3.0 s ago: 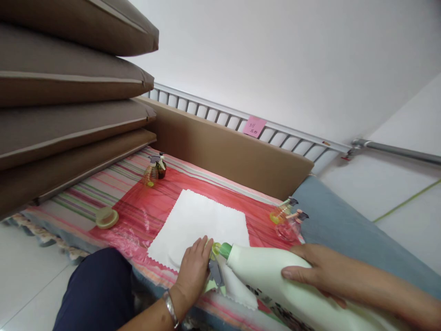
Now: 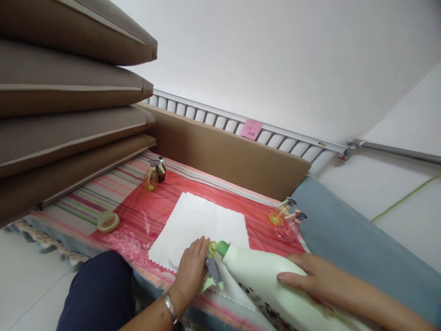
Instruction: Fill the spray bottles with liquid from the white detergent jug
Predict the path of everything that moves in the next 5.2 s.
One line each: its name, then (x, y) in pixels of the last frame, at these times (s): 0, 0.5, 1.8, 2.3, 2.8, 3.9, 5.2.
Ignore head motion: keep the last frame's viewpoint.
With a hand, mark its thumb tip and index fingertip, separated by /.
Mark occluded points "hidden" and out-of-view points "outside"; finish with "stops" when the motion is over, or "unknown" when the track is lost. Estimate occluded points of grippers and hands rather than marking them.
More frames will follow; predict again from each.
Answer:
white detergent jug: hidden (274, 258) (231, 205) stops
yellow-green spray bottle: (208, 260) (208, 257) (207, 248) (221, 253) (237, 259) (239, 264) (252, 259)
gray and green spray head: (212, 270) (212, 270) (207, 249) hidden hidden (240, 223) (241, 225)
left hand: (197, 269)/(209, 240) (195, 268)/(207, 239) (204, 252)/(207, 242) unknown

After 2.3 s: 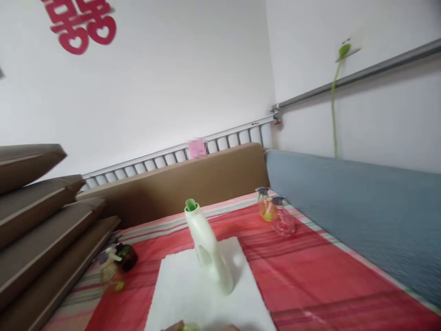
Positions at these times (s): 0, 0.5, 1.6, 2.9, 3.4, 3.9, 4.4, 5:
gray and green spray head: hidden hidden (156, 321) (186, 302) (190, 301) (204, 323) outside (209, 328)

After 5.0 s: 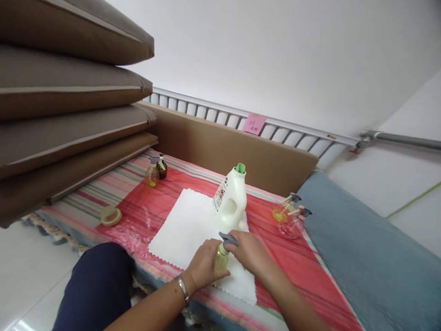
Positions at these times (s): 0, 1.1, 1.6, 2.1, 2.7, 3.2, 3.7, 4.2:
yellow-green spray bottle: (220, 260) (214, 267) (214, 269) (214, 269) (213, 269) (212, 270) (210, 264) (209, 269)
left hand: (227, 275)/(225, 247) (231, 264)/(229, 249) (231, 264)/(227, 244) unknown
right hand: (228, 245)/(229, 247) (228, 252)/(224, 250) (227, 251)/(223, 250) (225, 250)/(221, 247) (226, 249)/(222, 245) (225, 251)/(220, 245) stops

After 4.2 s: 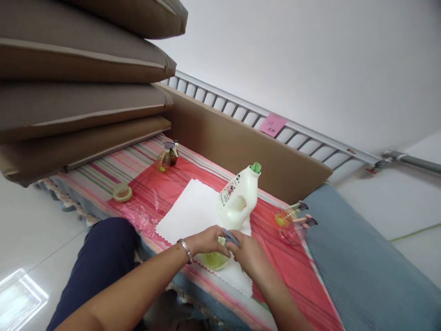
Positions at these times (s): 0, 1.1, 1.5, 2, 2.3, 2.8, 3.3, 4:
yellow-green spray bottle: (214, 257) (244, 254) stops
gray and green spray head: (231, 238) (269, 244) (274, 250) (267, 247) (265, 248) (265, 247) (264, 250) (266, 252)
left hand: (233, 257)/(237, 247) (233, 265)/(232, 236) (255, 267)/(250, 241) (252, 266)/(249, 242) unknown
right hand: (231, 244)/(224, 235) (259, 236)/(259, 242) (275, 232)/(264, 244) (260, 246)/(255, 233) (255, 246)/(254, 237) (259, 247)/(258, 237) (269, 250)/(261, 241) (272, 251)/(260, 248)

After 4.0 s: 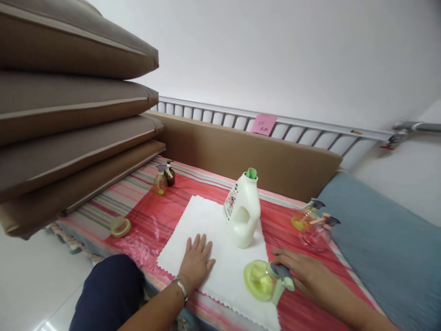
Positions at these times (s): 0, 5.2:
yellow-green spray bottle: (260, 279) (335, 259)
gray and green spray head: (282, 275) (353, 242)

